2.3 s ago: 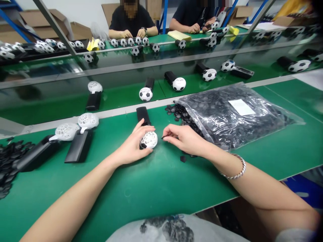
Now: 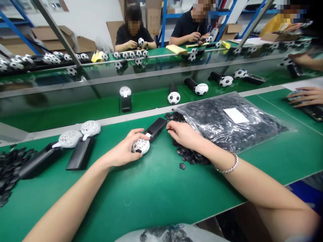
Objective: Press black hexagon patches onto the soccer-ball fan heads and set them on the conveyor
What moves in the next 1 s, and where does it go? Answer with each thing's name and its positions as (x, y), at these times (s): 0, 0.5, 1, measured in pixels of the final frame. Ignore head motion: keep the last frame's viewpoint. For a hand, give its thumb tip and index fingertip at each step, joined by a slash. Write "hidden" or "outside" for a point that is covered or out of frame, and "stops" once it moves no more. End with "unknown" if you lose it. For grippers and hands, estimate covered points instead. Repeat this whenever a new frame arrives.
black hexagon patch: (168, 130) (153, 144) (147, 145)
left hand: (141, 155)/(149, 141) (146, 152)/(148, 136) (147, 152)/(149, 136)
right hand: (170, 131)/(167, 130) (155, 145)/(153, 145) (151, 145)/(147, 148)

